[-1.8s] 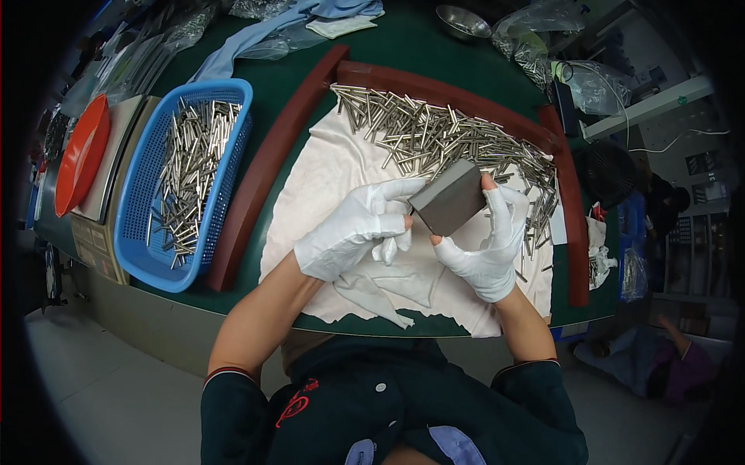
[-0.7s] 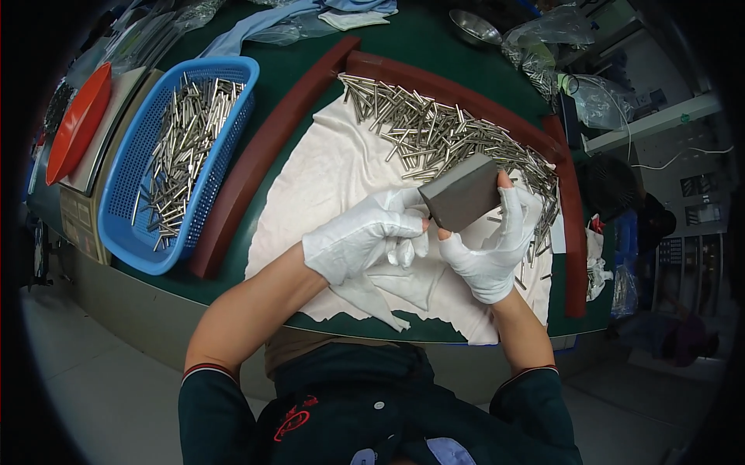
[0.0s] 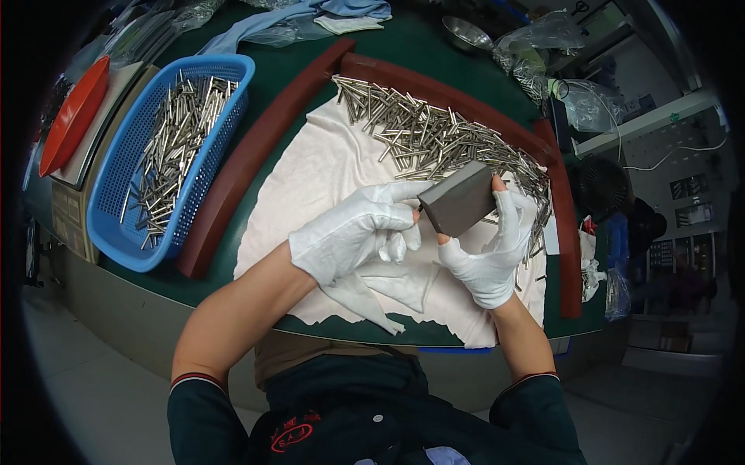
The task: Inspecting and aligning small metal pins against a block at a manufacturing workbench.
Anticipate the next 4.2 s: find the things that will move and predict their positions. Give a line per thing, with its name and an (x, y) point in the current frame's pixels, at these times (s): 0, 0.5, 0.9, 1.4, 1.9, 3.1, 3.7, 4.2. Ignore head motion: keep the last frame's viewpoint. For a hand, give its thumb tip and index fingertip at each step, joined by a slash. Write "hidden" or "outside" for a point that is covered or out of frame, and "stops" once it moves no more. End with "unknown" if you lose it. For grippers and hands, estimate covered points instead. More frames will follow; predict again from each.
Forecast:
dark gray rectangular block: (458, 199) (461, 195) (454, 184) (454, 187) (466, 193) (463, 198) (456, 191) (467, 189)
left hand: (417, 214)/(431, 200) (409, 213)/(427, 194) (419, 221)/(436, 207) (426, 232)/(440, 211) (419, 205)/(422, 176) (421, 227)/(436, 193) (428, 221)/(433, 190) (414, 205)/(426, 181)
right hand: (434, 225)/(494, 169) (436, 227)/(497, 169) (435, 222)/(497, 166) (433, 225)/(501, 165) (450, 229)/(507, 170) (439, 231)/(504, 175) (438, 228)/(502, 172) (452, 229)/(504, 166)

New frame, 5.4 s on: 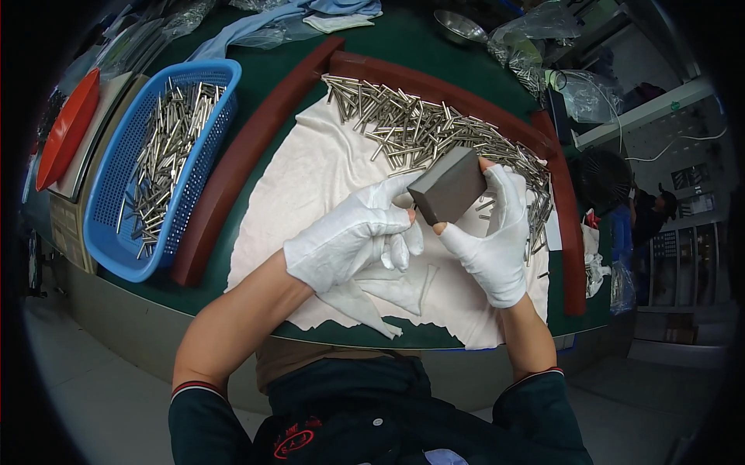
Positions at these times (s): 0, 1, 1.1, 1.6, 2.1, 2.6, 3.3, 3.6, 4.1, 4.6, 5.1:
dark gray rectangular block: (448, 186) (445, 190) (449, 188) (449, 191) (445, 194) (492, 175) (567, 162) (568, 158) (561, 151) (555, 155) (546, 154)
small silver metal pin: (414, 203) (414, 214) (415, 209) (414, 212) (414, 220) (411, 194) (282, 129) hidden hidden hidden hidden
left hand: (412, 216)/(430, 192) (410, 228)/(424, 195) (411, 225)/(424, 193) (412, 229)/(422, 196) (412, 236)/(424, 206) (408, 218)/(408, 181) (255, 148)/(262, 127) (120, 167)/(122, 157) (207, 64)/(215, 46) (453, 173)/(450, 167) (457, 177)/(445, 177)
right hand: (437, 228)/(476, 160) (438, 232)/(475, 163) (439, 228)/(480, 164) (440, 230)/(478, 165) (438, 235)/(470, 165) (462, 212)/(531, 164) (533, 174)/(595, 168) (574, 176)/(565, 172) (571, 172)/(557, 168) (566, 174)/(550, 168) (560, 170)/(546, 165)

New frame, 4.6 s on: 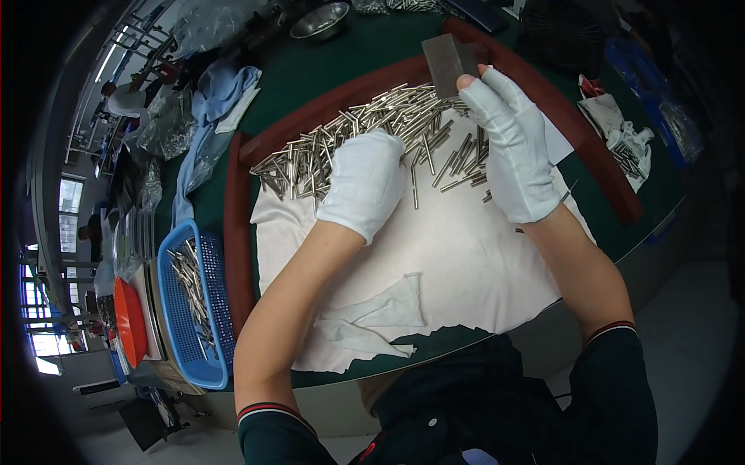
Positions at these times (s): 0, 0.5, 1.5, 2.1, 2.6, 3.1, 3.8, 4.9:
dark gray rectangular block: (451, 65) (439, 74) (430, 102) (429, 103) (423, 116) (384, 167) (375, 191) (366, 194)
small silver metal pin: hidden (381, 158) (313, 199) (314, 199) (320, 206) (338, 214) (351, 223) (351, 227)
left hand: (392, 162)/(389, 157) (372, 179)/(369, 184) (307, 230)/(311, 202) (307, 232)/(312, 203) (314, 232)/(318, 200) (328, 242)/(340, 192) (339, 240)/(359, 199) (345, 250)/(360, 211)
right hand: (456, 84)/(478, 74) (445, 88)/(470, 76) (429, 111)/(450, 94) (426, 114)/(449, 94) (414, 135)/(444, 92) (404, 209)/(389, 124) (401, 225)/(372, 149) (392, 231)/(358, 148)

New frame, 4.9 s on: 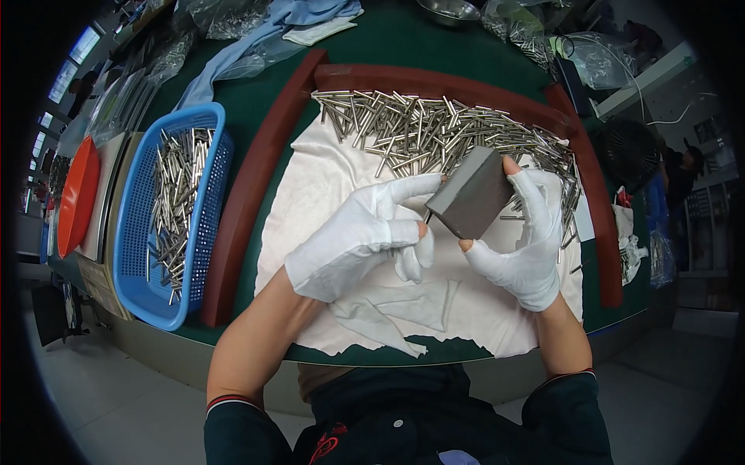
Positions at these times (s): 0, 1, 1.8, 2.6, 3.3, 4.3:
left hand: (424, 235)/(436, 202) (432, 235)/(450, 190) (427, 233)/(447, 201) (429, 236)/(450, 207) (423, 235)/(439, 209) (429, 229)/(446, 204)
right hand: (462, 236)/(502, 156) (462, 237)/(513, 158) (461, 236)/(512, 158) (460, 235)/(511, 159) (456, 239)/(515, 170) (459, 236)/(521, 166)

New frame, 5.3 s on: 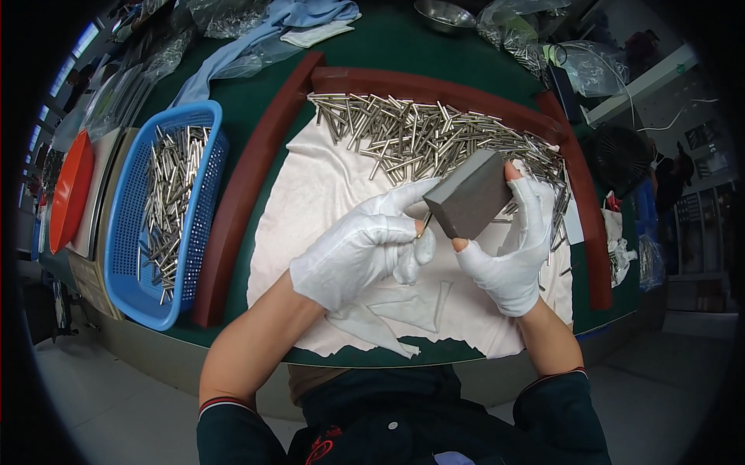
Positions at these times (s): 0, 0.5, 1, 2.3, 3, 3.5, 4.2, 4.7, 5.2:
small silver metal pin: (427, 220) (422, 218) (424, 219) (430, 232) (432, 223) (432, 228) (429, 199) (430, 218) (403, 174)
left hand: (413, 225)/(432, 187) (414, 230)/(428, 193) (424, 224)/(434, 193) (430, 242)/(439, 220) (436, 235)/(443, 210) (428, 237)/(438, 195) (414, 229)/(417, 182) (423, 230)/(425, 189) (398, 203)/(398, 159)
right hand: (453, 236)/(507, 163) (450, 235)/(492, 161) (452, 235)/(498, 164) (455, 240)/(489, 164) (450, 235)/(501, 165) (452, 240)/(509, 172) (463, 234)/(504, 163) (459, 235)/(498, 162) (471, 234)/(507, 160)

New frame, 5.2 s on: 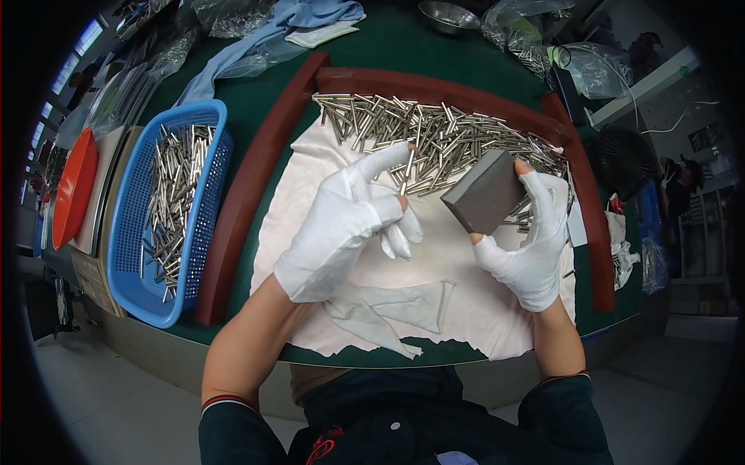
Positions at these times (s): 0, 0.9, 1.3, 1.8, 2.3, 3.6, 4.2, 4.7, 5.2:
dark gray rectangular block: (483, 192) (473, 192) (462, 190) (474, 188) (507, 173) (571, 147) (567, 142) (562, 142) (552, 152)
small silver metal pin: (407, 173) (420, 188) (430, 219) (425, 196) (449, 228) hidden hidden hidden hidden
left hand: (402, 203)/(402, 158) (410, 218)/(417, 177) (424, 229)/(429, 186) (410, 215)/(423, 181) (431, 247)/(447, 213) (133, 235)/(134, 229) (471, 173)/(470, 166) (468, 168)/(461, 164) (440, 204)/(421, 206)
right hand: (475, 234)/(512, 160) (468, 233)/(503, 158) (458, 234)/(499, 159) (467, 231)/(507, 157) (474, 216)/(541, 151) (550, 158)/(588, 150) (549, 154)/(580, 148) (546, 155)/(578, 146) (538, 168)/(569, 147)

